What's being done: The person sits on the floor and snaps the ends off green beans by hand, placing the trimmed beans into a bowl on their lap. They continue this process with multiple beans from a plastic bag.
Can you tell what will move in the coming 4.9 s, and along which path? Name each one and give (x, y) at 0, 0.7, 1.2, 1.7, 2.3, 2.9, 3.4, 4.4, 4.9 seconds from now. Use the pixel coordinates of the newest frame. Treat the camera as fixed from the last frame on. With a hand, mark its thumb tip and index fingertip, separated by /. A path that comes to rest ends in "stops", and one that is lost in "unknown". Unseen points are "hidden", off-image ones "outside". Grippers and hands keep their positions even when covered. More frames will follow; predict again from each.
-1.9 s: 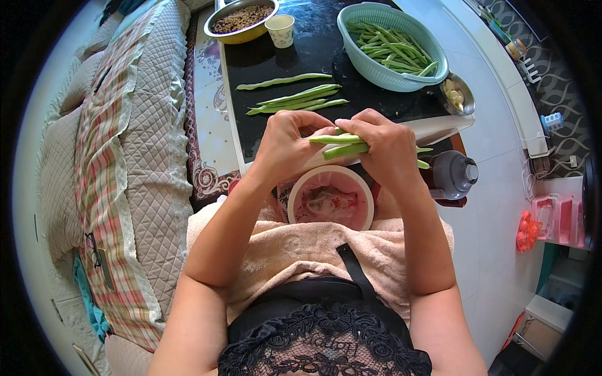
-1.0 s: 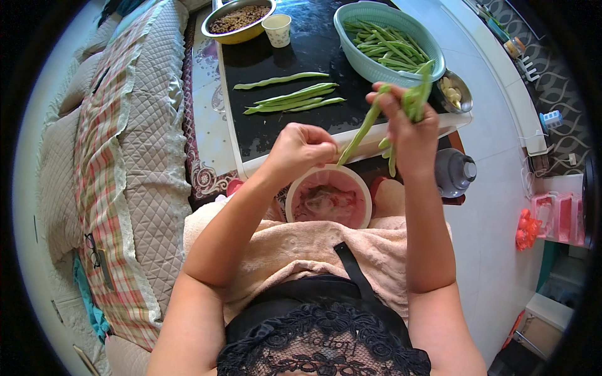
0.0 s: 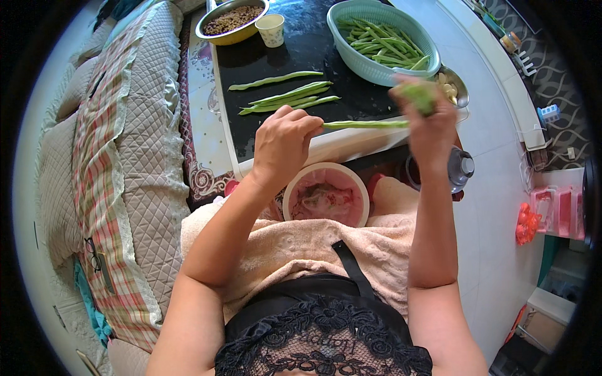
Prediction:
bunch of green beans: (420, 98) (392, 110) (432, 119) (418, 122) (386, 120) (342, 137) (354, 129) (432, 112) (359, 118)
green bean: (369, 124) (358, 125) (421, 132) hidden hidden hidden hidden hidden hidden
green bean: (279, 105) (279, 105) (279, 105) (283, 105) (348, 127) (326, 126) (330, 121) (369, 107) (333, 114)
left hand: (316, 130)/(319, 124) (326, 135)/(336, 132) (277, 114)/(279, 107) (262, 108)/(265, 106) (337, 145)/(342, 147) (316, 133)/(322, 124) (326, 120)/(330, 121) (319, 128)/(321, 124) (324, 124)/(332, 122)
right hand: (395, 92)/(397, 80) (365, 95)/(361, 95) (462, 91)/(445, 80) (440, 84)/(420, 75) (368, 93)/(358, 87) (337, 141)/(332, 130) (337, 128)/(338, 117) (412, 90)/(416, 81) (340, 120)/(338, 109)

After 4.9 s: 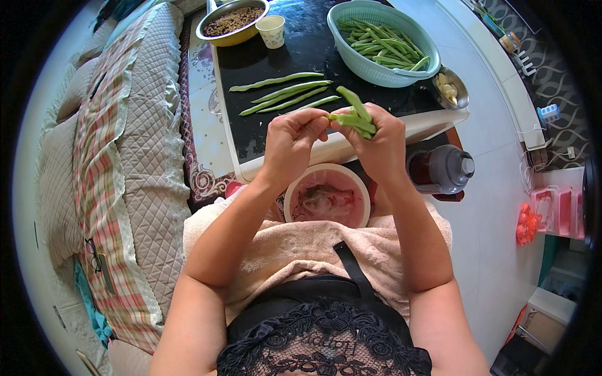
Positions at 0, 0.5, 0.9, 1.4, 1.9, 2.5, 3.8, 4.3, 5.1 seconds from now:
bunch of green beans: (359, 120) (420, 125) (416, 123) (340, 137) (348, 134) (420, 123) (349, 140) (416, 124) (397, 130)
green bean: (315, 103) (315, 103) (310, 103) (336, 125) (370, 118) (404, 113) hidden hidden hidden
green bean: (293, 100) (293, 100) (293, 100) (293, 100) (293, 100) (293, 100) (293, 100) (293, 100) (343, 108)
left hand: (325, 126)/(332, 124) (317, 141)/(318, 128) (282, 114)/(283, 112) (325, 130)/(329, 129) (321, 130)/(328, 126) (325, 183)/(332, 177) (326, 132)/(328, 123) (331, 178)/(337, 165) (306, 130)/(304, 122)
right hand: (340, 123)/(338, 112) (454, 91)/(435, 86) (432, 89)/(421, 94) (345, 128)/(340, 122) (343, 133)/(342, 128) (430, 86)/(423, 81) (347, 139)/(339, 125) (441, 86)/(426, 78) (393, 94)/(388, 91)

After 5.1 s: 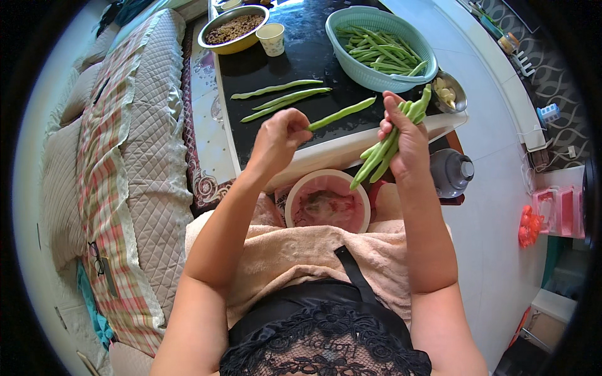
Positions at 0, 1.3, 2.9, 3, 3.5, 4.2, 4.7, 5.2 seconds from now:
bunch of green beans: (395, 134) (352, 138) (338, 144) (342, 143) (411, 130) (411, 133) (393, 134) (397, 129)
green bean: (339, 115) (326, 136) hidden hidden (379, 120) hidden hidden hidden
green bean: (292, 95) (292, 95) (292, 95) (292, 95) (292, 95) (296, 96) (346, 97) (367, 122)
left hand: (307, 136)/(304, 128) (320, 135)/(321, 131) (312, 141)/(320, 135) (313, 139)/(323, 131) (325, 180)/(331, 176) (265, 112)/(264, 103) (309, 128)/(307, 121) (336, 166)/(341, 165)
right hand: (390, 100)/(386, 96) (340, 143)/(339, 133) (345, 140)/(342, 133) (342, 140)/(341, 134) (422, 89)/(415, 87) (436, 96)/(428, 102) (389, 98)/(387, 94) (385, 98)/(381, 90)

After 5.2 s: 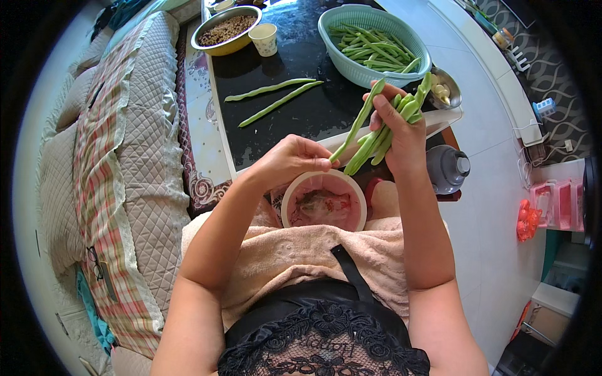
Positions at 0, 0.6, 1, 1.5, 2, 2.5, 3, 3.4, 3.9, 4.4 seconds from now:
bunch of green beans: (390, 127) (351, 141) (343, 149) (392, 127) (416, 128) (422, 113) (341, 136) (395, 131) (403, 127) (342, 138)
green bean: (359, 120) (336, 129) (323, 135) (355, 136) (385, 117) (360, 119) (314, 131) (370, 126) hidden hidden
green bean: (279, 102) (279, 102) (279, 102) (279, 102) (279, 102) (279, 102) (279, 102) (279, 102) (280, 102) (363, 113)
left hand: (330, 165)/(335, 164) (320, 135)/(323, 129) (314, 140)/(316, 134) (323, 156)/(325, 158) (321, 187)/(324, 186) (312, 139)/(311, 135) (309, 136)/(315, 128) (327, 183)/(333, 179) (246, 126)/(241, 118) (297, 129)/(297, 125)
right hand: (378, 96)/(374, 88) (340, 142)/(343, 127) (336, 148)/(337, 133) (368, 101)/(368, 97) (426, 89)/(423, 84) (401, 91)/(407, 83) (332, 137)/(330, 127) (402, 89)/(394, 86) (435, 89)/(421, 82) (338, 134)/(330, 116)

